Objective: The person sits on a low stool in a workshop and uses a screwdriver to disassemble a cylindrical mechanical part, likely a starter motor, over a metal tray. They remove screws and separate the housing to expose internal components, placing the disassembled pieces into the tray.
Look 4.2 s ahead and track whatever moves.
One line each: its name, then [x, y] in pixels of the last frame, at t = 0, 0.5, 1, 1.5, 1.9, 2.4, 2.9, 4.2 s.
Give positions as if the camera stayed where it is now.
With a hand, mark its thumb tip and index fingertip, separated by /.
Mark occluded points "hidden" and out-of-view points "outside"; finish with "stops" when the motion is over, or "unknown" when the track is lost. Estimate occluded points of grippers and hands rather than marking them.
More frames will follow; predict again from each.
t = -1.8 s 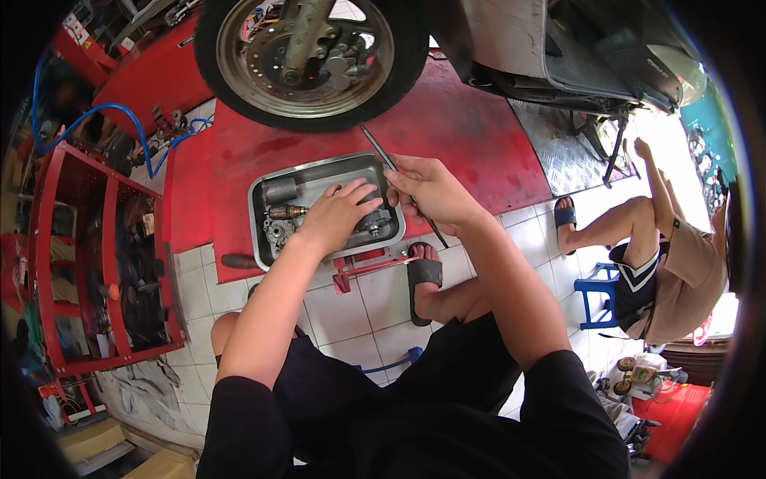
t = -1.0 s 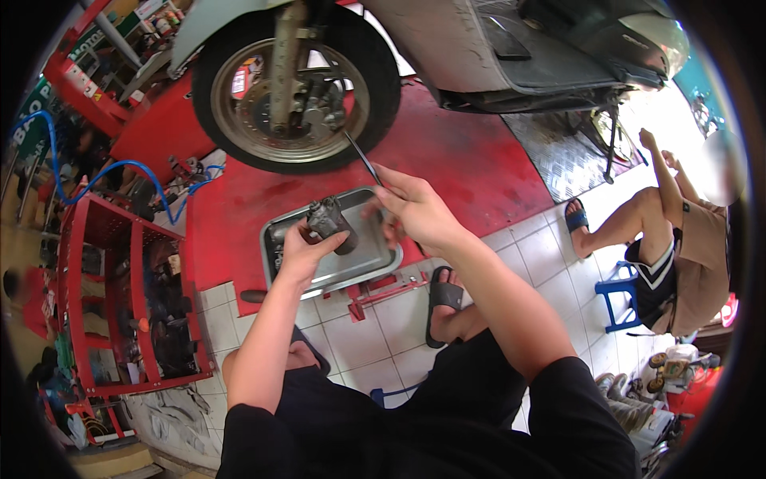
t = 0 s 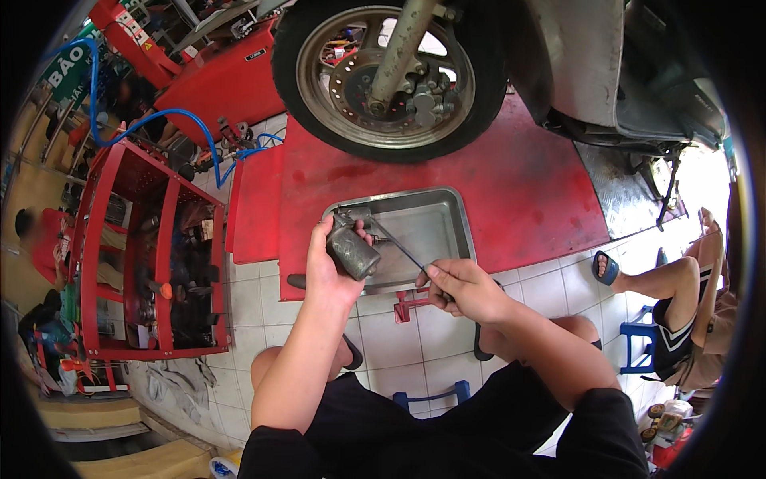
cylindrical metal starter motor: [351, 248] [370, 249] [368, 248] [371, 248] [372, 248] [380, 249] [383, 249] [402, 257]
long black screwdriver shaft: [418, 263] [418, 273] [413, 272] [416, 275] [414, 280] [416, 290] [422, 279] [425, 301]
left hand: [327, 213]/[344, 215] [351, 213]/[375, 214] [349, 214]/[369, 214] [354, 212]/[373, 215] [351, 212]/[376, 211] [353, 217]/[388, 211] [364, 213]/[384, 215] [401, 222]/[410, 230]
right hand: [433, 265]/[421, 286] [433, 280]/[425, 304] [430, 281]/[423, 306] [432, 282]/[426, 307] [431, 284]/[429, 312] [431, 292]/[435, 317] [430, 292]/[423, 307] [422, 328]/[417, 323]

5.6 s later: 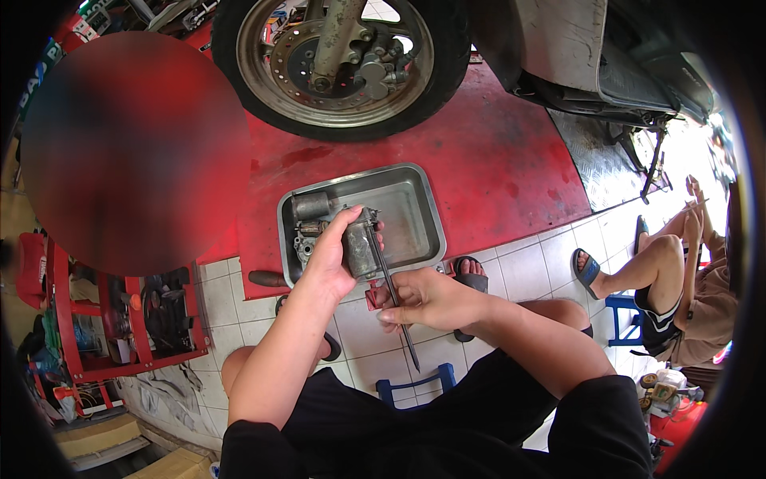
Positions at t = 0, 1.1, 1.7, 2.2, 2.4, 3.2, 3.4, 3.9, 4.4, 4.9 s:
cylindrical metal starter motor: [360, 245] [343, 242] [355, 246] [341, 242] [342, 245] [336, 240] [338, 240] [346, 242] stops
long black screwdriver shaft: [393, 295] [378, 307] [403, 303] [389, 293] [397, 296] [386, 293] [392, 293] [388, 302] [392, 295] [400, 296]
left hand: [355, 207]/[370, 215] [339, 204]/[355, 214] [346, 208]/[364, 219] [332, 200]/[348, 214] [330, 202]/[346, 216] [327, 199]/[344, 213] [328, 197]/[344, 210] [336, 201]/[354, 215] stops
right hand: [385, 321]/[375, 305] [373, 308]/[373, 308] [390, 310]/[392, 308] [388, 305]/[378, 295] [388, 303]/[387, 297] [382, 306]/[368, 292] [380, 304]/[375, 294] [387, 310]/[366, 296] [378, 307]/[376, 303] [387, 312]/[382, 301]

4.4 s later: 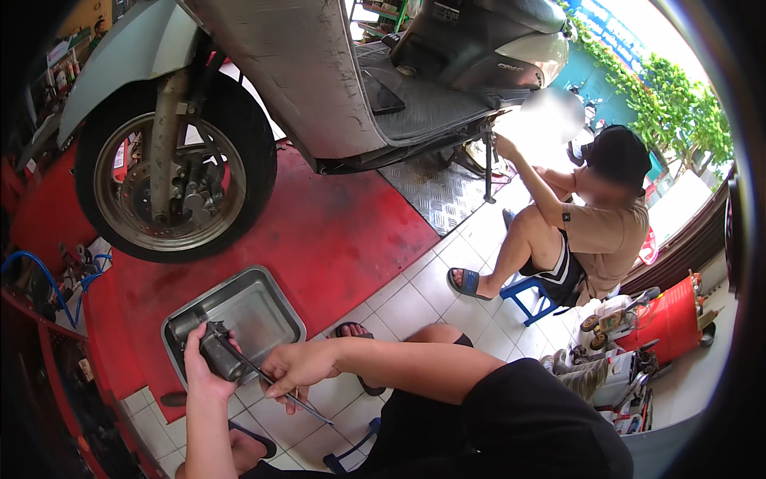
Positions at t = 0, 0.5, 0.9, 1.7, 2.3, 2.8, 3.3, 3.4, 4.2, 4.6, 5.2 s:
cylindrical metal starter motor: [221, 354] [226, 354] [239, 353] [226, 352] [227, 353] [227, 347] [237, 358] [232, 358] [211, 356] stops
long black screwdriver shaft: [278, 384] [284, 383] [280, 379] [281, 379] [279, 378] [289, 366] [257, 337] [252, 335] [291, 324] [292, 326] [273, 322]
left hand: [201, 322]/[218, 328] [203, 323]/[220, 328] [217, 321]/[230, 324] [202, 321]/[220, 324] [205, 321]/[220, 325] [210, 320]/[220, 324] [218, 323]/[239, 318] [209, 322]/[231, 320] [188, 322]/[204, 329] [185, 322]/[202, 327] [182, 321]/[201, 323]
right hand: [269, 397]/[268, 395] [277, 400]/[272, 392] [294, 398]/[264, 384] [285, 398]/[277, 384] [282, 398]/[280, 385] [279, 376]/[285, 372] [239, 341]/[248, 340] [235, 345]/[245, 344] [283, 342]/[281, 336] [283, 336]/[282, 334] [267, 326]/[275, 325]

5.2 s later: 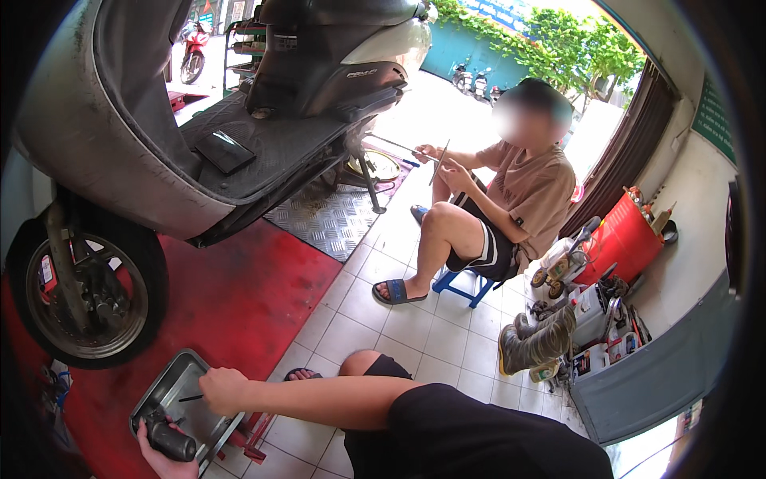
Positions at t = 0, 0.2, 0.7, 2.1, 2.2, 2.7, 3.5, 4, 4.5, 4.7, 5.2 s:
cylindrical metal starter motor: [169, 438] [163, 438] [149, 434] [157, 428] [157, 427] [159, 428] [157, 427] [161, 424] [152, 430] stops
long black screwdriver shaft: [212, 394] [195, 394] [200, 389] [197, 423] [198, 423] [197, 431] [203, 440] [202, 426] [187, 427] [196, 439] [191, 431]
left hand: [137, 415]/[153, 412] [126, 419]/[145, 409] [118, 430]/[135, 407] [123, 418]/[136, 408] [123, 418]/[137, 408] [127, 419]/[141, 411] [128, 426]/[139, 407] stops
right hand: [208, 399]/[215, 396] [198, 401]/[201, 397] [207, 396]/[213, 392] [209, 423]/[213, 431] [210, 423]/[213, 430] [210, 431]/[217, 440] [211, 436]/[219, 453] [220, 433]/[209, 431] [207, 435]/[200, 429] [198, 436]/[210, 455] [206, 440]/[206, 434]

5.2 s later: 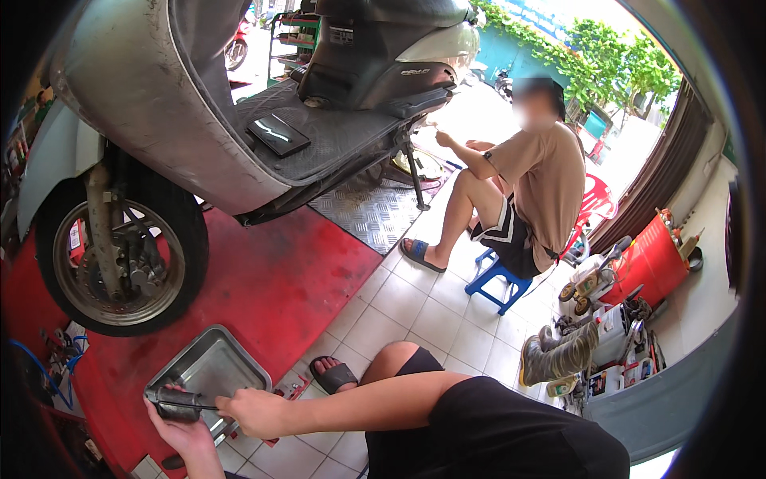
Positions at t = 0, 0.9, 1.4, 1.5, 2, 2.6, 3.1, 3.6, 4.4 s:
cylindrical metal starter motor: [176, 404] [193, 406] [211, 397] [211, 393] stops
long black screwdriver shaft: [213, 408] [245, 432] [264, 429] [250, 415] stops
left hand: [144, 399]/[158, 385] [162, 384]/[178, 384] [179, 372]/[194, 373] stops
right hand: [227, 418]/[228, 412] [257, 445]/[249, 438] [253, 438]/[247, 433] [265, 433]/[245, 430] [266, 435]/[256, 429] [261, 432]/[263, 426] [260, 429]/[262, 427] [271, 432]/[269, 428] [265, 434]/[256, 430]

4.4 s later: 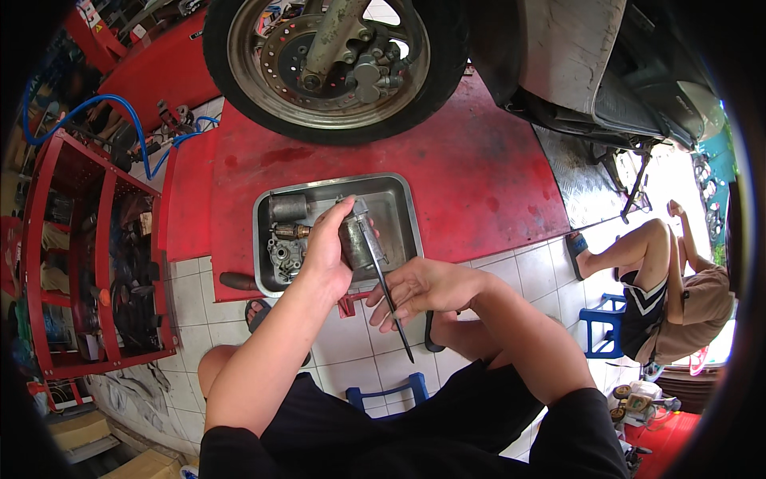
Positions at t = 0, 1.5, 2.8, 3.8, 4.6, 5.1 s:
cylindrical metal starter motor: [358, 237] [356, 238] [307, 248] [316, 247] stops
long black screwdriver shaft: [388, 296] [391, 298] [413, 195] [445, 231] [448, 245] [456, 256]
left hand: [348, 197]/[360, 210] [349, 198]/[358, 210] [288, 205]/[306, 213] [304, 204]/[317, 216] [307, 205]/[324, 217] [300, 202]/[319, 210]
right hand: [389, 321]/[374, 307] [390, 323]/[385, 308] [417, 201]/[421, 193] [434, 242]/[435, 244] [437, 257]/[437, 257] [449, 265]/[451, 266]

